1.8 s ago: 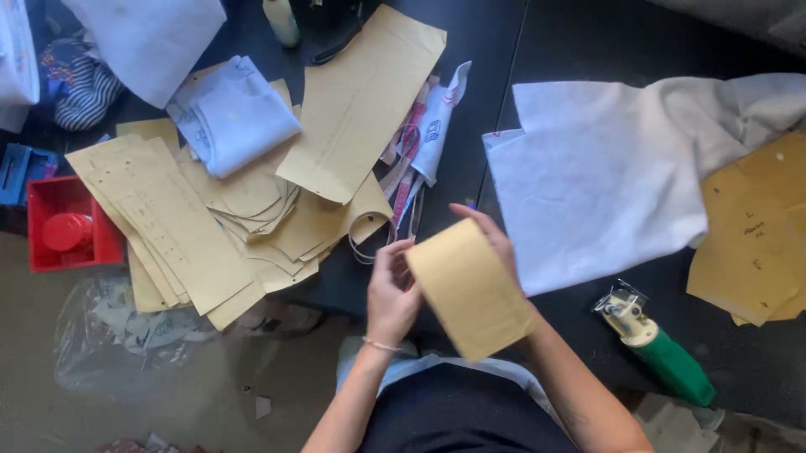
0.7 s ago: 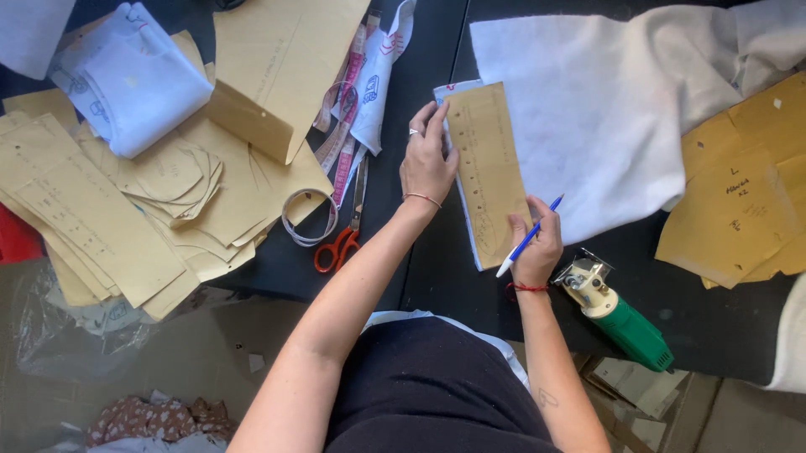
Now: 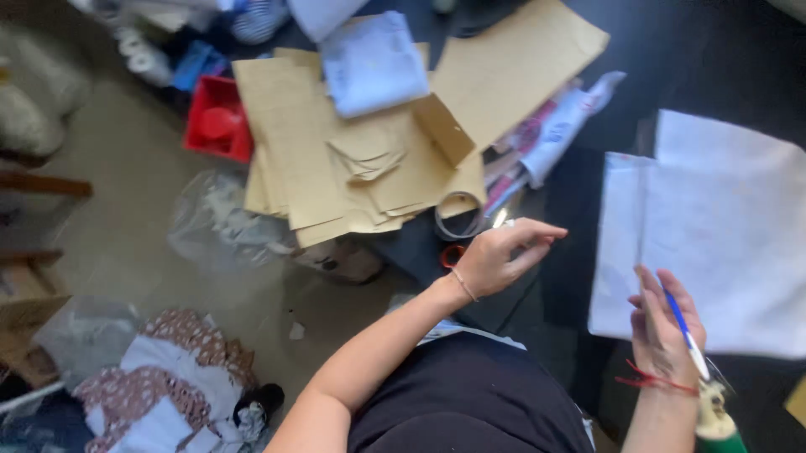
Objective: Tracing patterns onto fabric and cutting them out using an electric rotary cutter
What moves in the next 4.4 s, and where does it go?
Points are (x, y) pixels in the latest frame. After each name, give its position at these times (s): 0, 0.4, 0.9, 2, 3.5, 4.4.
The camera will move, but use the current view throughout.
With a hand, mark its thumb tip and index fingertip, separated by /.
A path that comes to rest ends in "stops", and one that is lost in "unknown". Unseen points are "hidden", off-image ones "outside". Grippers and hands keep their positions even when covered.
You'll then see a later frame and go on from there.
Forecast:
long paper pattern strip with punched holes: (645, 220) (490, 212) (318, 137) (336, 127) (299, 144) (299, 144)
short rectangular paper pattern: hidden hidden hidden (262, 133) (663, 252) (643, 245)
blue and white pen: (683, 327) (480, 275) (322, 184) (324, 167) (672, 323) (671, 314)
left hand: (540, 249)/(556, 233) (265, 205)/(254, 193) (264, 165)/(255, 152) (254, 175)/(235, 146) (623, 255)/(634, 237) (629, 276)/(658, 229)
right hand: (642, 293)/(659, 274) (459, 245)/(464, 211) (314, 174)/(304, 155) (300, 157)/(316, 135) (658, 304)/(688, 289) (661, 285)/(680, 274)

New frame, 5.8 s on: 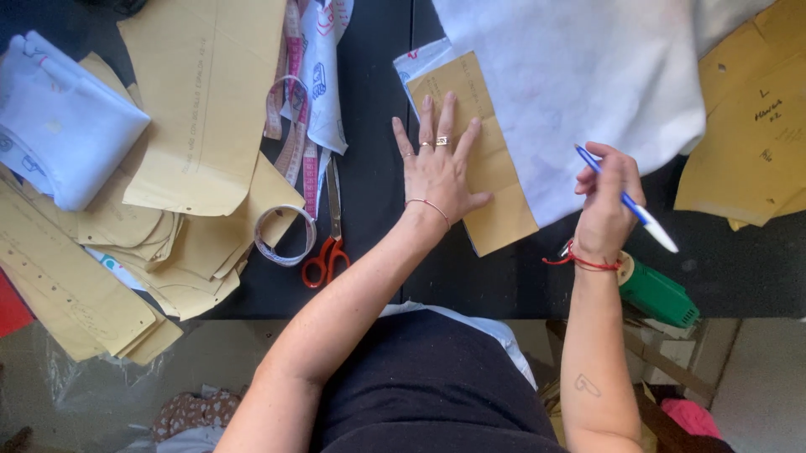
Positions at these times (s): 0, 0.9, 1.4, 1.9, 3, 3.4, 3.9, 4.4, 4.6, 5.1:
short rectangular paper pattern: (476, 154) (473, 154) (472, 163) (475, 161) (494, 305) (533, 422) outside outside hidden hidden
blue and white pen: (626, 199) (552, 237) (512, 79) (531, 37) (574, 373) outside outside (579, 452) outside (448, 255)
green electric rotary cutter: (649, 289) (649, 289) (649, 289) (649, 289) (649, 289) (649, 289) (649, 289) (649, 289) (649, 289) (633, 283)
left hand: (487, 200)/(476, 119) (485, 203)/(471, 92) (492, 207)/(477, 101) (493, 205)/(477, 94) (483, 325)/(483, 297) (518, 445)/(523, 429) outside outside outside (458, 305)/(448, 301)
right hand: (619, 159)/(593, 145) (536, 222)/(530, 212) (480, 81)/(478, 74) (492, 37)/(492, 38) (534, 391)/(550, 372) outside outside outside/(585, 448) outside (622, 327)/(671, 299)

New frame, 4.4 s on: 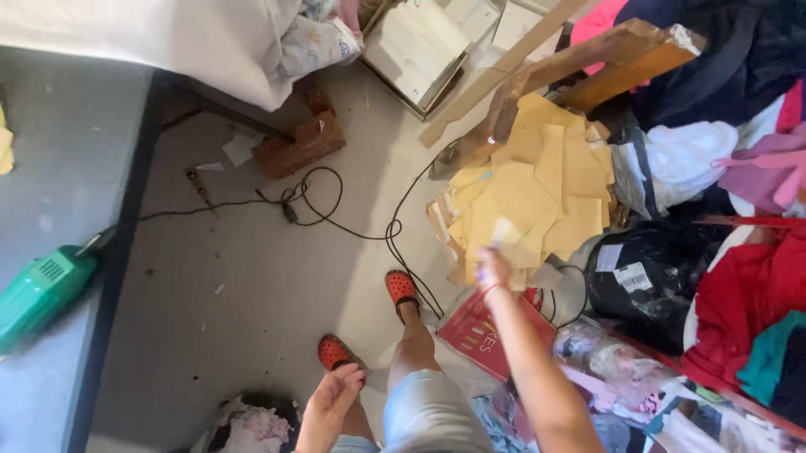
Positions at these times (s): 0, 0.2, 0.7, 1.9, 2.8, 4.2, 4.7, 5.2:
blue and white pen: (489, 262) (334, 316) outside outside stops
green electric rotary cutter: (35, 296) (35, 296) (32, 320) outside outside outside outside outside
left hand: (354, 384)/(355, 369) (308, 387)/(313, 367) outside outside outside outside outside outside
right hand: (482, 256)/(478, 259) (317, 332)/(304, 329) (15, 385)/outside outside outside outside outside outside

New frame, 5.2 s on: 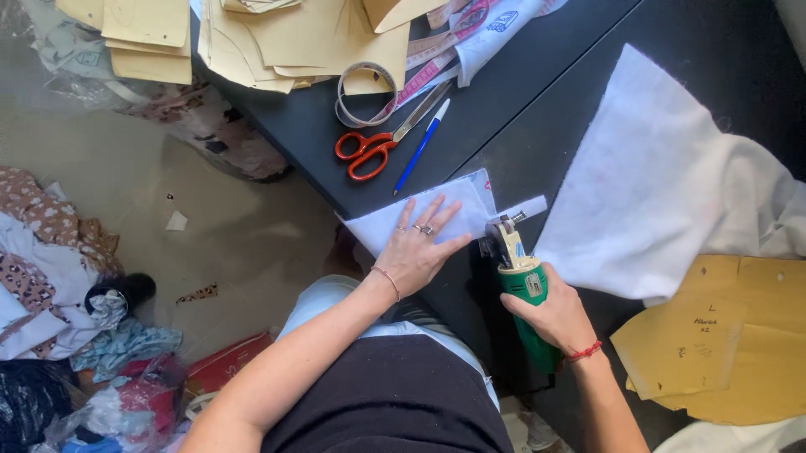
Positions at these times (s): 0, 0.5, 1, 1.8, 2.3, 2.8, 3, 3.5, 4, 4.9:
green electric rotary cutter: (526, 289) (521, 264) (516, 243) (587, 284) (583, 352) stops
rectangular white fabric strip: (422, 223) (419, 220) (416, 221) (412, 223) (420, 226) (420, 226) (416, 227) (412, 195) (425, 128) outside
small white fabric scrap: hidden hidden (511, 210) (511, 210) (528, 221) (307, 235) (107, 149) hidden hidden hidden
left hand: (450, 249)/(470, 234) (452, 249)/(470, 235) (453, 249)/(466, 234) (462, 241)/(465, 237) (490, 201)/(495, 185) (278, 224)/(269, 225) (129, 153)/(120, 163) outside outside outside
right hand: (498, 299)/(526, 277) (491, 274)/(521, 253) (485, 251)/(516, 226) (549, 297)/(598, 279) (545, 358)/(606, 364) (496, 273)/(516, 261) (441, 231)/(477, 202) (427, 182)/(447, 176) unknown

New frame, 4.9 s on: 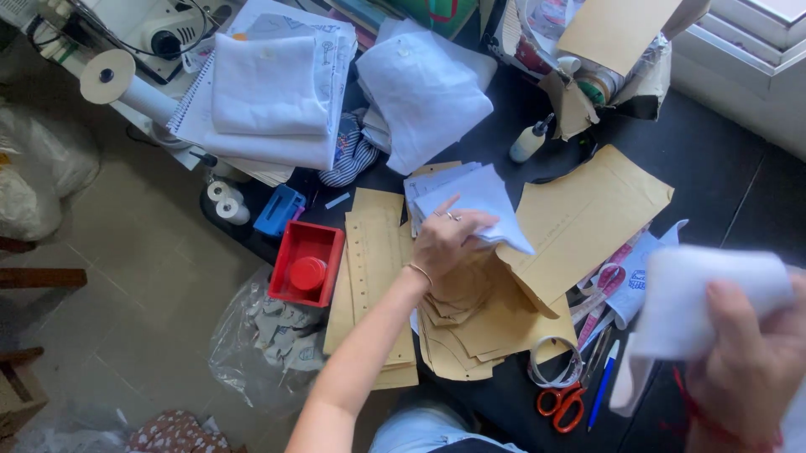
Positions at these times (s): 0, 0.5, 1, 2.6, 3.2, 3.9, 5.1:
rectangular white fabric strip: (699, 305) (605, 202) (582, 209) hidden hidden hidden hidden
shaped white fabric piece: (476, 208) (472, 218) (466, 177) hidden hidden outside hidden
large brown paper sleeve pattern: outside outside outside outside outside outside (609, 262)
left hand: (496, 236)/(495, 218) (485, 264)/(488, 260) (417, 95)/(415, 111) unknown
right hand: (716, 287)/(746, 285) (654, 199)/(682, 201) (592, 188)/(607, 195) outside outside outside outside

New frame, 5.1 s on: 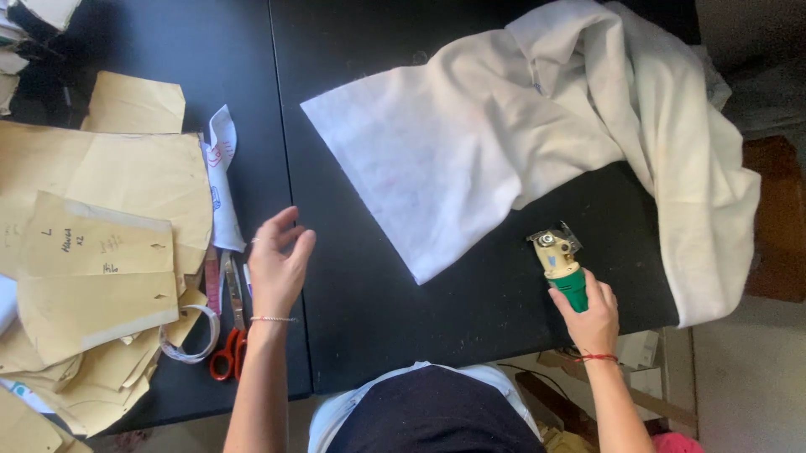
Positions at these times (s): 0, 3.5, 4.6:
green electric rotary cutter: (565, 274) (585, 258) (585, 258)
large white fabric: (516, 138) (469, 168) (464, 192)
left hand: (307, 236)/(288, 208) (324, 159)/(312, 152) (259, 284)/(251, 271)
right hand: (552, 294)/(581, 271) (584, 96)/(587, 70) (467, 284)/(462, 251)

